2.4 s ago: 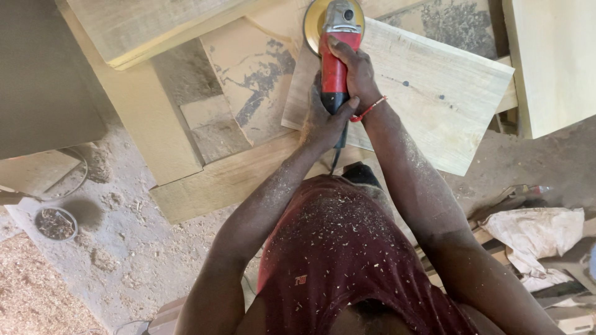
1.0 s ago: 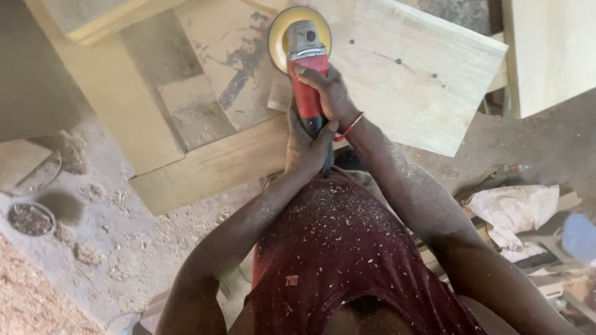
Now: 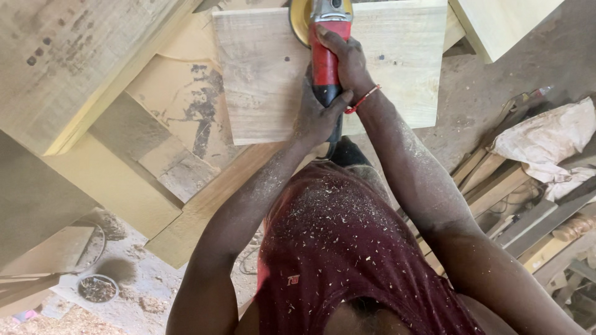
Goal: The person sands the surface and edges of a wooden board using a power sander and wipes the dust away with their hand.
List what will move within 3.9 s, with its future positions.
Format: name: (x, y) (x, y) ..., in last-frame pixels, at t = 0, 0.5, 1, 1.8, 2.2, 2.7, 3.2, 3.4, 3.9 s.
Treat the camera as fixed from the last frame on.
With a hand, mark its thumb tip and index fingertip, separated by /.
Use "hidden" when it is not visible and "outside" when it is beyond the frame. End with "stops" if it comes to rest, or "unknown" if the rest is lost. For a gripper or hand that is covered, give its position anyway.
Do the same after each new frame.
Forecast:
red and black power sander with yellow disc: (327, 56) (365, 49) (236, 71) (347, 93) (401, 91) (366, 90) (352, 98) (334, 107) (375, 108)
left hand: (352, 94)/(323, 63) (386, 91)/(345, 53) (266, 102)/(250, 91) (368, 131)/(350, 121) (417, 132)/(394, 113) (385, 129)/(363, 119) (370, 138)/(353, 129) (354, 143)/(337, 132) (382, 152)/(360, 130)
right hand: (323, 31)/(316, 37) (373, 21)/(359, 30) (222, 56)/(227, 64) (345, 72)/(338, 79) (407, 69)/(394, 73) (366, 71)/(355, 80) (345, 84)/(342, 87) (324, 92)/(325, 92) (380, 94)/(369, 93)

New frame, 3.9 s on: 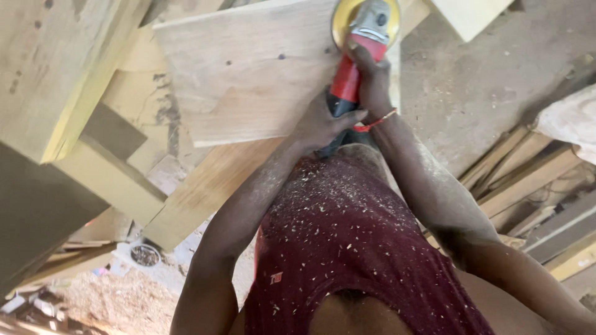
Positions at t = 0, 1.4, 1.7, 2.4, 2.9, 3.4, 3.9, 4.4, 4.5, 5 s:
red and black power sander with yellow disc: (354, 67) (270, 106) (244, 121) (376, 101) (416, 69) (398, 69) (410, 70) (388, 87) (408, 84) (326, 116)
left hand: (364, 117)/(344, 94) (296, 140)/(282, 127) (276, 153)/(263, 137) (388, 145)/(362, 120) (426, 111)/(402, 100) (410, 110)/(385, 104) (417, 112)/(390, 100) (398, 129)/(372, 111) (416, 127)/(391, 111) (343, 158)/(323, 135)
right hand: (353, 50)/(346, 49) (252, 95)/(258, 87) (229, 115)/(238, 101) (378, 84)/(372, 82) (423, 47)/(409, 52) (402, 48)/(388, 57) (416, 49)/(403, 52) (389, 72)/(381, 73) (418, 66)/(403, 69) (322, 101)/(322, 93)

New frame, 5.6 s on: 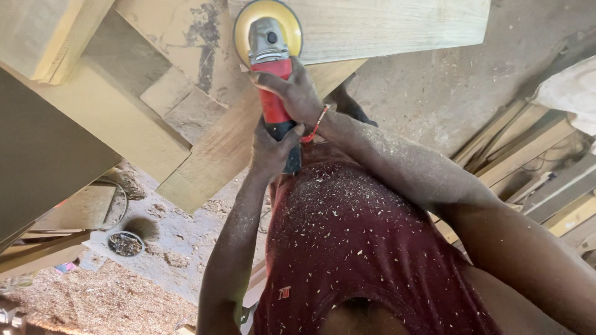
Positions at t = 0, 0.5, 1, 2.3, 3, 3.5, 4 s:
red and black power sander with yellow disc: (274, 89) (402, 72) (338, 43) outside outside outside outside
left hand: (305, 127)/(288, 113) (410, 126)/(381, 97) (367, 85)/(344, 77) (348, 31)/(338, 29) (344, 10)/(336, 9) outside/(341, 1) outside
right hand: (256, 84)/(258, 76) (408, 52)/(398, 48) (329, 24)/(327, 32) outside outside outside outside

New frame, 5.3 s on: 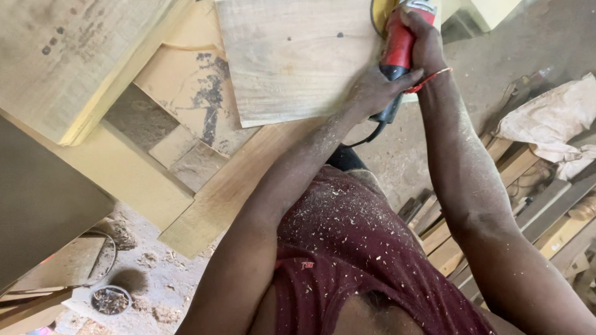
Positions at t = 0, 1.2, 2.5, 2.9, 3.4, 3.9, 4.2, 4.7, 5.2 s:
red and black power sander with yellow disc: (401, 39) (337, 87) (274, 123) (354, 122) (456, 103) (426, 89) (436, 84) (426, 81) (429, 92)
left hand: (417, 77)/(397, 84) (356, 123)/(345, 114) (306, 158)/(297, 148) (379, 158)/(364, 144) (462, 140)/(439, 129) (445, 123)/(421, 112) (453, 114)/(427, 111) (441, 115)/(416, 105) (440, 129)/(416, 118)
right hand: (408, 14)/(395, 21) (328, 69)/(327, 72) (258, 124)/(276, 107) (341, 117)/(347, 106) (467, 82)/(455, 85) (427, 73)/(418, 77) (439, 66)/(426, 73) (428, 63)/(419, 67) (434, 74)/(426, 75)

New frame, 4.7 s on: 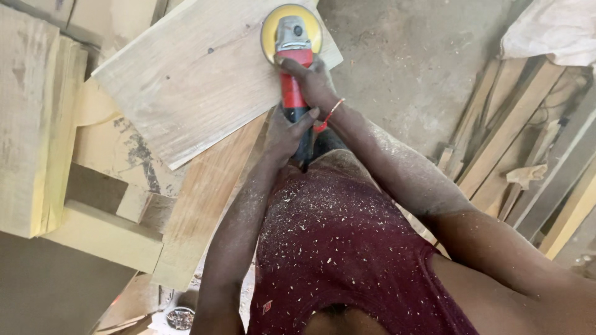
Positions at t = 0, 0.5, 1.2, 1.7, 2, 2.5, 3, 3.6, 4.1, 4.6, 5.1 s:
red and black power sander with yellow disc: (294, 78) (299, 90) (299, 97) (205, 134) (187, 135) (182, 114) (175, 94) (192, 109) (154, 60) (171, 89) (230, 119)
left hand: (317, 113)/(304, 102) (321, 129)/(306, 116) (319, 140)/(309, 112) (236, 156)/(234, 144) (219, 154)/(216, 143) (215, 131)/(212, 119) (212, 108)/(216, 104) (223, 122)/(222, 115) (191, 70)/(198, 67) (206, 100)/(211, 93) (266, 139)/(261, 127)
right hand: (280, 63)/(288, 61) (285, 76)/(292, 71) (291, 85)/(292, 78) (185, 140)/(186, 128) (171, 138)/(165, 127) (157, 111)/(165, 103) (147, 94)/(159, 89) (181, 113)/(178, 108) (126, 56)/(143, 55) (148, 88)/(156, 81) (208, 121)/(215, 108)

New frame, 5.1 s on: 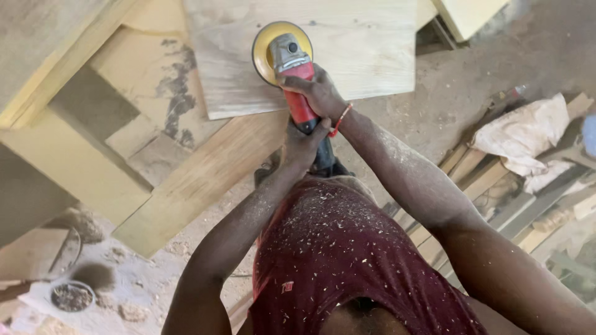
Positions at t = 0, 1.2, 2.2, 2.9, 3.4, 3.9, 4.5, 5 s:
red and black power sander with yellow disc: (299, 91) (345, 146) (386, 143) (373, 154) (274, 187) (155, 233) (144, 227) (162, 223)
left hand: (330, 120)/(318, 112) (344, 184)/(330, 167) (338, 219)/(326, 174) (331, 226)/(322, 175) (297, 230)/(292, 180) (204, 232)/(194, 233) (196, 225)/(168, 239) (213, 229)/(172, 248)
right hand: (284, 82)/(286, 76) (348, 132)/(348, 126) (385, 144)/(383, 126) (368, 167)/(365, 138) (282, 223)/(247, 190) (256, 180)/(249, 166) (374, 138)/(393, 113) (426, 109)/(423, 83)

